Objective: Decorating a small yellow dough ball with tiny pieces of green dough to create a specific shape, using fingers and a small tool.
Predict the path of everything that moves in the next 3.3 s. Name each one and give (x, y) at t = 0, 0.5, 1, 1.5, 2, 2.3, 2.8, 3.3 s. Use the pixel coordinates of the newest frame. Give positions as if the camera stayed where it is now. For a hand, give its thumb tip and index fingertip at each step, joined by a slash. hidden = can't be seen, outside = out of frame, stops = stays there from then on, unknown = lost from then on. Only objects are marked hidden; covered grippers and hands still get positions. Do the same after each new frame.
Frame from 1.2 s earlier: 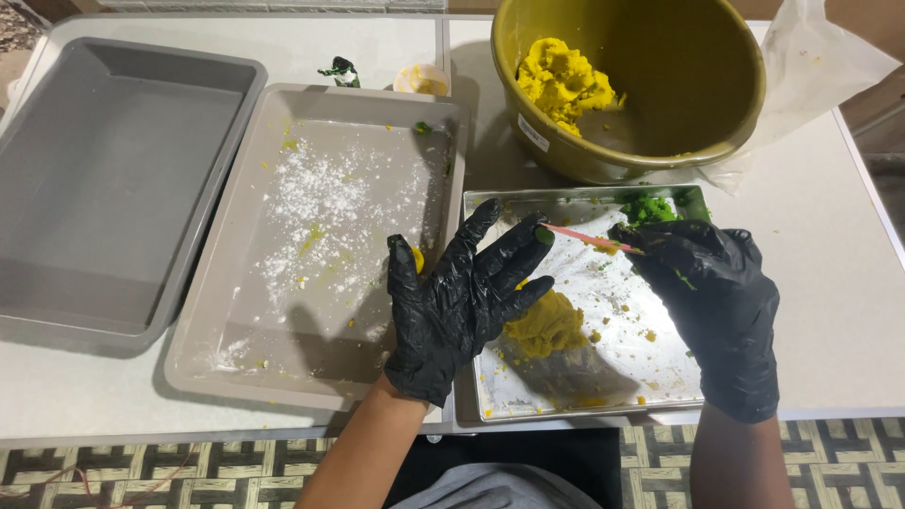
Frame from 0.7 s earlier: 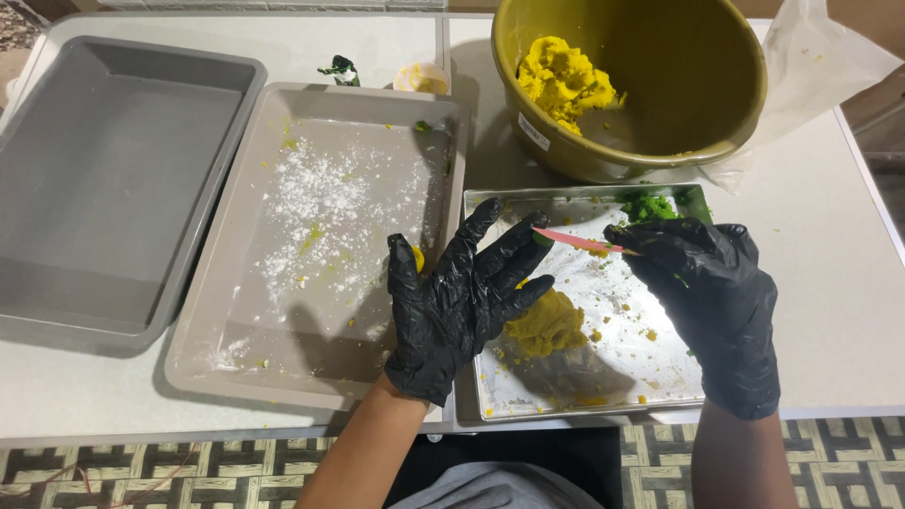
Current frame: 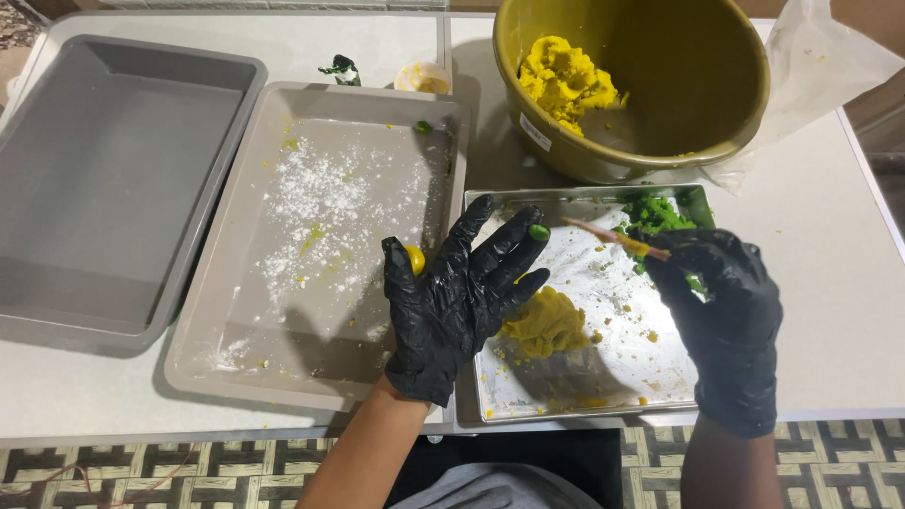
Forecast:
pink plastic sculpting tool: (617, 239) (595, 254) (602, 250) (570, 248) (589, 248) (601, 236) (588, 237) (593, 233)
tiny green dough piece: (539, 232) (534, 227) (531, 224) (530, 222) (527, 218) (547, 235) (540, 230) (526, 221)
right hand: (657, 258)/(662, 251) (630, 269)/(637, 258) (638, 266)/(648, 262) (610, 258)/(612, 255) (631, 261)/(639, 266) (646, 245)/(651, 251) (640, 250)/(644, 246) (634, 253)/(639, 245)

